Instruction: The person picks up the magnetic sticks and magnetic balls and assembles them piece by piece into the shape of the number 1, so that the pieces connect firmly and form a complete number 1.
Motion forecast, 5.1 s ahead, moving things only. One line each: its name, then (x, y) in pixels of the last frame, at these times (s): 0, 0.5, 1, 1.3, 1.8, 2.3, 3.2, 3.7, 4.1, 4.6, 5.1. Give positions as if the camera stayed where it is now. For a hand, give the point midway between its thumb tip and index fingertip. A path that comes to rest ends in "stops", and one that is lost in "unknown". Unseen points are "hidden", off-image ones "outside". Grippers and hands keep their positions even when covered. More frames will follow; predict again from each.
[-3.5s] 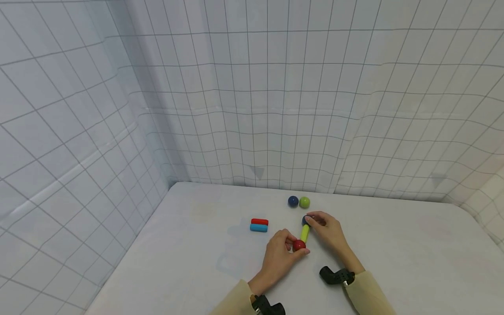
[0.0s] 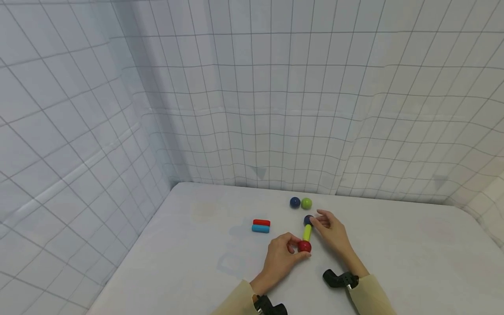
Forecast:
left hand: (297, 247) (298, 246) (298, 246) (298, 246) (299, 246) (300, 245) (301, 244) (300, 243) (299, 242) (297, 243) (282, 234)
right hand: (305, 214) (309, 222) (306, 232) (303, 237) (302, 241) stops

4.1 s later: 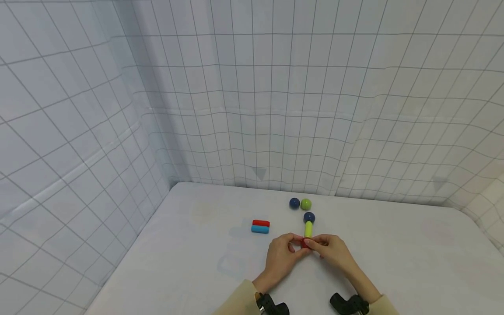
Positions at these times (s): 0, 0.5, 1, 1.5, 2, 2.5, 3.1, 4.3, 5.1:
light blue magnetic stick: (260, 229) (260, 229) (260, 229) (260, 229) (261, 229) (261, 230) (262, 231) (274, 240) (285, 249)
left hand: (299, 243) (297, 244) (281, 235) (259, 228) (256, 229) (255, 230) (257, 231) (269, 241) (279, 250)

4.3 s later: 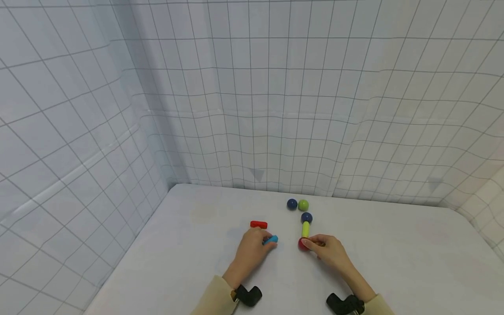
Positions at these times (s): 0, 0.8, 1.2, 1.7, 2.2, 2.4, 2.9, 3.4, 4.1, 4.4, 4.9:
light blue magnetic stick: (271, 241) (282, 249) (289, 252) (294, 255) (295, 256) (296, 255) (297, 254) (298, 253) (299, 253) (300, 254) (300, 257)
left hand: (266, 241) (277, 250) (284, 254) (289, 256) (289, 256) (290, 256) (290, 255) stops

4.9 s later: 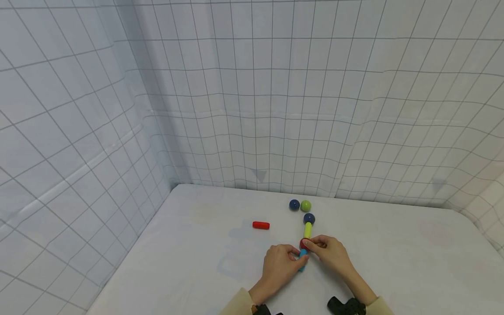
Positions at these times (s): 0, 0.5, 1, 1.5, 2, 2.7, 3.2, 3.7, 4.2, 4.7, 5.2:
left hand: (296, 255) (297, 254) (298, 254) (298, 252) (299, 251) (294, 245) (285, 236) (286, 219) (286, 207) (289, 205) (290, 203)

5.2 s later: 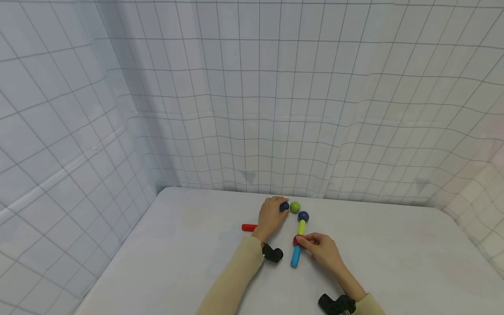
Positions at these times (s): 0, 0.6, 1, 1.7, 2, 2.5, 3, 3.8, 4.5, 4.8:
dark blue magnetic ball: (284, 207) (283, 207) (282, 214) (281, 222) (281, 228) (281, 237) (281, 246) (281, 257) (283, 261) (283, 263)
left hand: (280, 204) (277, 206) (276, 213) (276, 220) (276, 227) (276, 237) (275, 244) (275, 255) (277, 260) (278, 262)

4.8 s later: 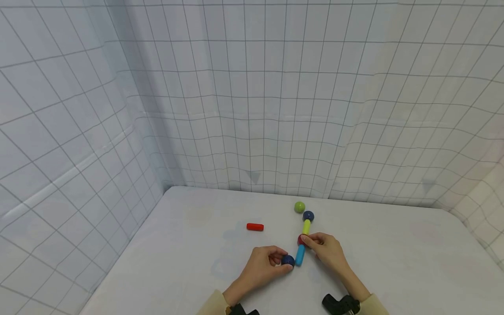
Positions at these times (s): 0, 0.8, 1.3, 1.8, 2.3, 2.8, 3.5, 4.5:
dark blue magnetic ball: (287, 262) (291, 266) (291, 267) (292, 267) (293, 267) (294, 267) (295, 267) (299, 265)
left hand: (282, 260) (284, 266) (285, 267) (286, 267) (288, 268) (288, 268) (289, 268) (293, 265)

